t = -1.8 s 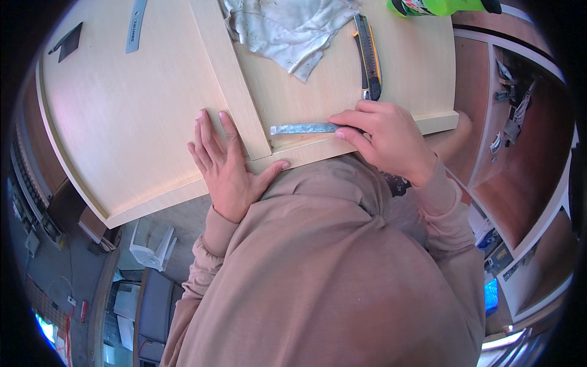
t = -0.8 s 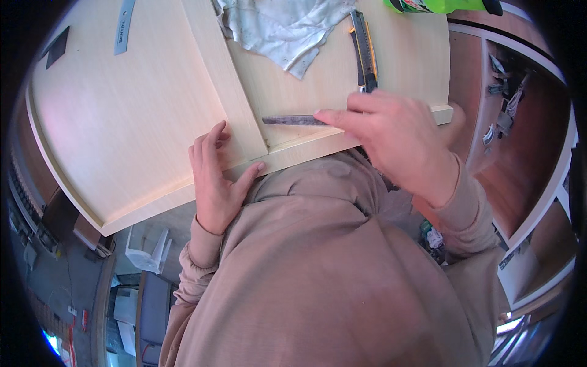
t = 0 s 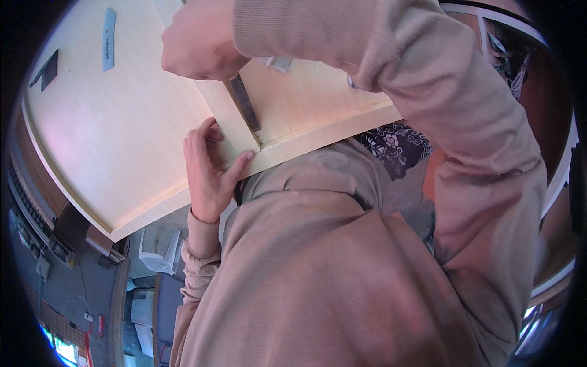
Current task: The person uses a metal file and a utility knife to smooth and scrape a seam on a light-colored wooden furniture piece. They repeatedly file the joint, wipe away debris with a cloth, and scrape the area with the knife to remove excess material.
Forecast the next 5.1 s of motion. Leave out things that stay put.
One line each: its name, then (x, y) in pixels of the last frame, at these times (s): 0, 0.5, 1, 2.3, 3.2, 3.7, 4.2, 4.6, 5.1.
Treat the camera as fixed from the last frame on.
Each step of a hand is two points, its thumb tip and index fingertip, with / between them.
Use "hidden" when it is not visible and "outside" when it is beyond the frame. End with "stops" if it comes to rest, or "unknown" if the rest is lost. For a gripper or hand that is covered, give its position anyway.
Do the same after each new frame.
flat metal file: (242, 96) (245, 115) (302, 87) (354, 103) (308, 69) (375, 28) (390, 38) stops
yellow and black utility knife: (351, 83) (351, 83) (351, 83) (351, 83) (351, 83) (351, 83) (354, 53) (394, 93) (414, 103)
left hand: (250, 155)/(217, 118) (250, 157)/(216, 120) (255, 168)/(247, 145) (211, 199)/(204, 193) (207, 178)/(195, 154) (227, 79)/(218, 47) (191, 119)/(174, 106) (170, 118)/(160, 110) (242, 133)/(245, 109)
right hand: (207, 63)/(207, 61) (212, 85)/(210, 83) (328, 53)/(325, 47) (378, 118)/(376, 104) (330, 89)/(327, 69) (386, 55)/(394, 39) (362, 76)/(369, 63) (417, 129)/(393, 87) (426, 120)/(403, 99)

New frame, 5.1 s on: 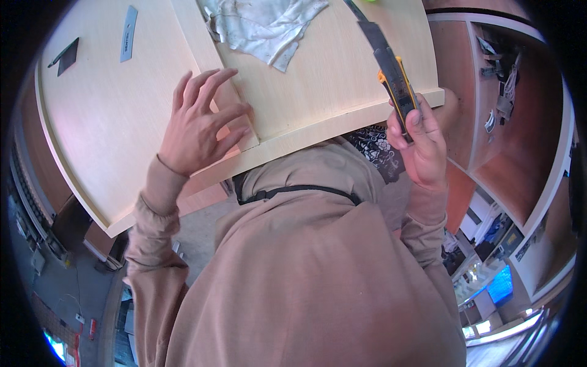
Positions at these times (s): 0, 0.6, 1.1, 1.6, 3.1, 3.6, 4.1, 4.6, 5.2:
yellow and black utility knife: (396, 84) (362, 111) (361, 97) (359, 94) (294, 130) (292, 128) (296, 123) stops
left hand: (243, 129)/(247, 107) (233, 102)/(248, 82) (239, 88)/(276, 63) (240, 91)/(276, 63) (246, 156)/(212, 124) (273, 154)/(221, 118) (273, 154)/(221, 120) (277, 155)/(221, 119) (281, 151)/(221, 118)
right hand: (413, 108)/(392, 94) (363, 133)/(355, 115) (358, 114)/(355, 100) (357, 108)/(353, 96) (311, 135)/(291, 127) (313, 134)/(289, 128) (314, 138)/(292, 132) (317, 149)/(291, 136) (315, 140)/(294, 132)

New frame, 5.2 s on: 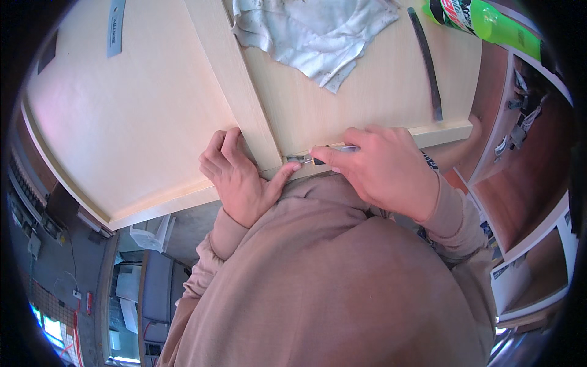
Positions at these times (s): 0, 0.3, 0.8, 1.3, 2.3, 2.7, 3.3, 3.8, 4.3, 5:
yellow and black utility knife: (330, 154) (326, 152) (329, 157) (332, 158) (300, 104) (291, 109) (286, 161) (286, 160) (271, 64) (349, 85)
left hand: (301, 166)/(237, 125) (300, 163)/(235, 124) (302, 166)/(234, 125) (264, 174)/(230, 124) (295, 141)/(260, 119) (271, 171)/(234, 138) (281, 166)/(233, 132) (284, 159)/(230, 129) (284, 155)/(230, 125) (267, 171)/(243, 138)
right hand: (341, 168)/(320, 155) (339, 162)/(318, 154) (348, 165)/(322, 146) (360, 165)/(337, 147) (306, 28)/(280, 29) (290, 42)/(271, 50) (276, 45)/(257, 53) (261, 45)/(250, 50) (250, 60)/(242, 64) (400, 44)/(385, 11)

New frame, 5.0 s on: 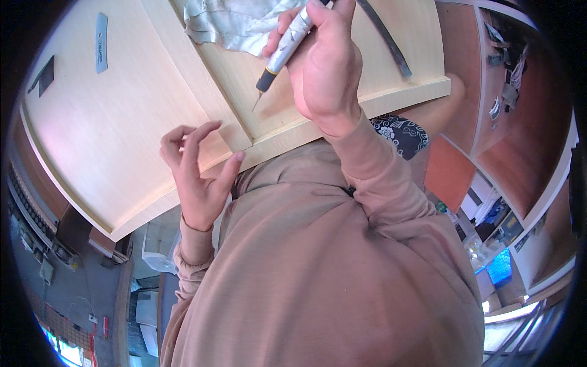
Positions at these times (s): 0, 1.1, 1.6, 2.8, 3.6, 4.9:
yellow and black utility knife: (287, 48) (275, 119) (275, 116) (301, 110) (227, 105) (317, 101)
left hand: (241, 154)/(212, 125) (195, 121)/(176, 106) (210, 127)/(199, 111) (205, 129)/(185, 109) (235, 142)/(226, 106) (257, 125)/(249, 125)
right hand: outside (281, 117)/(261, 116) (282, 121)/(264, 120) (272, 121)/(260, 128) (242, 98)/(224, 95) (305, 118)/(295, 103)

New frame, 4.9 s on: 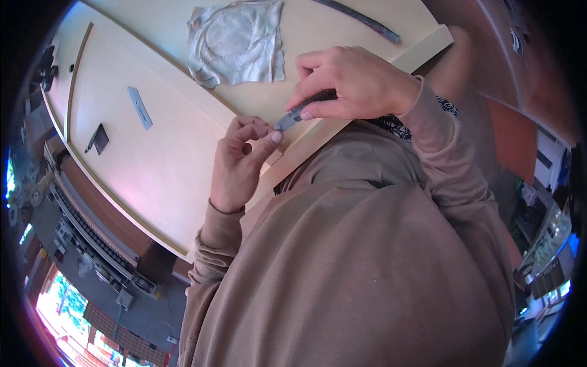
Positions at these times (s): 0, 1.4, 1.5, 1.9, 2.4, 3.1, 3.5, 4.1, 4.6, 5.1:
yellow and black utility knife: (316, 99) (298, 122) (297, 120) (290, 114) (307, 102) (354, 83) (353, 82) (296, 119) (293, 112) (289, 80)
left hand: (278, 136)/(275, 138) (273, 163)/(258, 139) (274, 162)/(258, 138) (274, 162)/(259, 138) (278, 157)/(276, 132) (275, 165)/(282, 145) (268, 148)/(270, 138) (256, 157)/(258, 133) (264, 156)/(267, 133) (258, 153)/(270, 128)
right hand: (310, 116)/(300, 107) (300, 127)/(294, 119) (299, 127)/(293, 118) (293, 126)/(289, 115) (303, 117)/(299, 106) (337, 95)/(336, 81) (334, 96)/(333, 83) (297, 123)/(296, 113) (293, 125)/(293, 108) (291, 89)/(298, 73)

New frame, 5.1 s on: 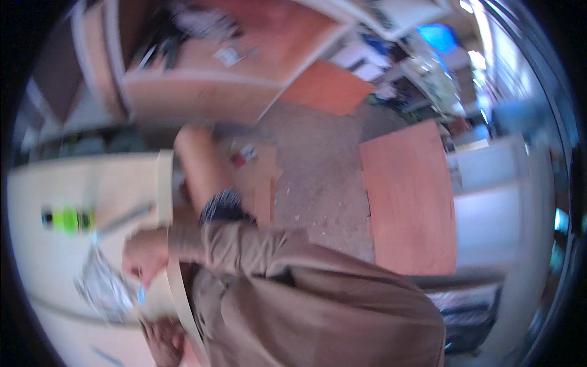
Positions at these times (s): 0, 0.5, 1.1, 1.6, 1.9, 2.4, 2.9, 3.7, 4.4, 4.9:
yellow and black utility knife: (144, 286) (148, 266) (154, 245) (159, 243) (150, 249) (150, 250) (151, 247) (169, 291) (173, 303) (171, 303)
left hand: (184, 332)/(170, 315) (178, 326)/(170, 314) (159, 319)/(161, 316) (168, 336)/(167, 339) (173, 329)/(169, 328) (179, 330)/(171, 324) (184, 328)/(172, 317) (162, 346)/(158, 348) (196, 325)/(166, 335) (194, 322)/(166, 336)
right hand: (149, 290)/(144, 277) (137, 262)/(138, 251) (134, 255)/(137, 249) (136, 256)/(139, 250) (139, 260)/(142, 254) (137, 258)/(142, 254) (137, 255)/(143, 251) (172, 296)/(166, 286) (177, 302)/(170, 296) (174, 303)/(167, 295)

